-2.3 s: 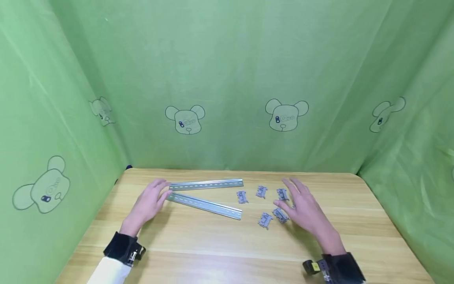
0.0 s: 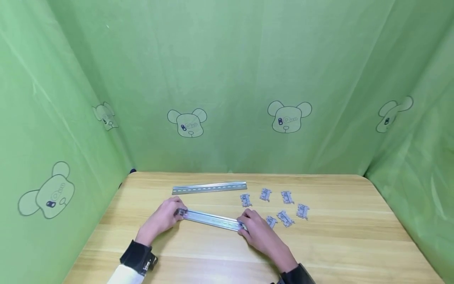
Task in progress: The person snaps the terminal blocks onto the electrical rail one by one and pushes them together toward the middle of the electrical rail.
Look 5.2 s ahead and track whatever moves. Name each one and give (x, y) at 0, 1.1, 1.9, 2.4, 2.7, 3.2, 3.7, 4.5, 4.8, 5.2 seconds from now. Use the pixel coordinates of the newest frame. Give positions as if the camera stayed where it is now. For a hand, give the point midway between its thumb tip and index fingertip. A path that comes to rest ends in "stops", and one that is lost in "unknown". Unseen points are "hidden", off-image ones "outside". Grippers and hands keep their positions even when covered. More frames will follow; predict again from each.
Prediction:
slotted metal DIN rail: (211, 220) (234, 237) (242, 236) (241, 235) stops
gray terminal block: (271, 222) (271, 222) (271, 222) (271, 222) (271, 222) (271, 221) (270, 221) (288, 226) (288, 233) (287, 234)
left hand: (197, 214) (214, 231) (220, 234) (220, 230) stops
right hand: (248, 223) (275, 240) (287, 237) (285, 237) (284, 237) (279, 218) (275, 218) (298, 223) (299, 229) (296, 231)

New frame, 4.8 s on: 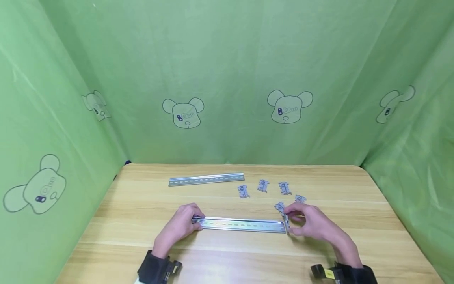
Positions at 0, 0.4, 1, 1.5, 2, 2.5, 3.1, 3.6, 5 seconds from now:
gray terminal block: (286, 224) (284, 225) (274, 224) (263, 224) (246, 223) (229, 223) stops
right hand: (297, 220) (294, 223) (283, 222) (273, 222) (255, 221) (238, 220) (237, 220) (272, 205) (291, 206)

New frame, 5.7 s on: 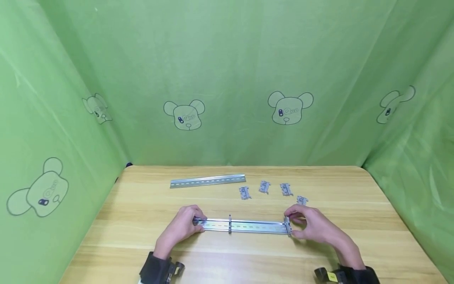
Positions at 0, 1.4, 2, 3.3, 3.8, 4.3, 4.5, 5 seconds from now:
gray terminal block: (288, 226) (261, 224) (241, 224) (234, 224) stops
right hand: (298, 224) (272, 223) (252, 222) (274, 201) (304, 196) (307, 200) (309, 199) (307, 206)

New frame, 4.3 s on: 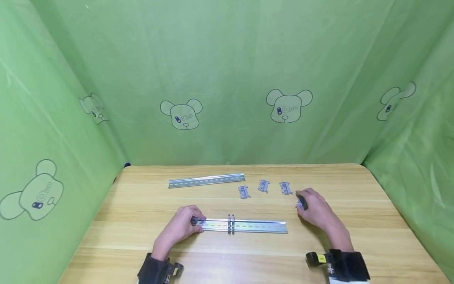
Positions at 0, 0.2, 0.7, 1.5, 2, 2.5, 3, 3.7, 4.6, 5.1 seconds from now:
gray terminal block: (301, 204) (302, 204) (301, 207) (288, 226) (288, 226) (286, 225) (284, 222) (262, 223) (239, 223) (232, 223)
right hand: (307, 199) (309, 198) (307, 205) (299, 222) (298, 223) (295, 224) (294, 219) (271, 222) (249, 222) (242, 222)

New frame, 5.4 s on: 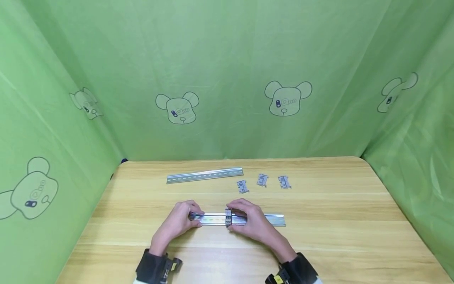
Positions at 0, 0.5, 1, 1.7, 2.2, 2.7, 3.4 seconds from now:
slotted metal DIN rail: (237, 219) (238, 220) (237, 220) (237, 221) (235, 217) (235, 209) (235, 209)
gray terminal block: (227, 218) (227, 218) (233, 218) (233, 218) (232, 216) (231, 207) (231, 206)
gray terminal block: (228, 218) (229, 218) (235, 218) (235, 218) (234, 216) (233, 207) (233, 206)
gray terminal block: (231, 218) (230, 218) (237, 218) (237, 218) (236, 216) (235, 207) (235, 206)
left hand: (215, 218) (215, 218) (215, 218) (215, 218) (214, 215) (213, 207) (197, 181)
right hand: (238, 216) (236, 217) (242, 217) (251, 214) (278, 217) (275, 208) (257, 175)

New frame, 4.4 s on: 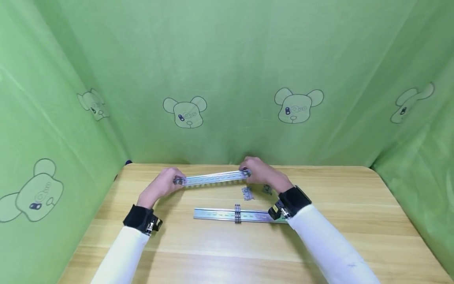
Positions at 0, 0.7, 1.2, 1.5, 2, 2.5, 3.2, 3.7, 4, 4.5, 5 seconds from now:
slotted metal DIN rail: (212, 178) (238, 227) (243, 245) (245, 249) stops
gray terminal block: (291, 191) (291, 191) (291, 191) (291, 191) (291, 191) (290, 190) (298, 222) (301, 247) (299, 252) (285, 251) (266, 249)
left hand: (196, 185) (211, 225) (216, 243) stops
right hand: (254, 175) (288, 224) (290, 244) (292, 249) (300, 213) (300, 190) (307, 218) (310, 246) (310, 250) (296, 249) (277, 248)

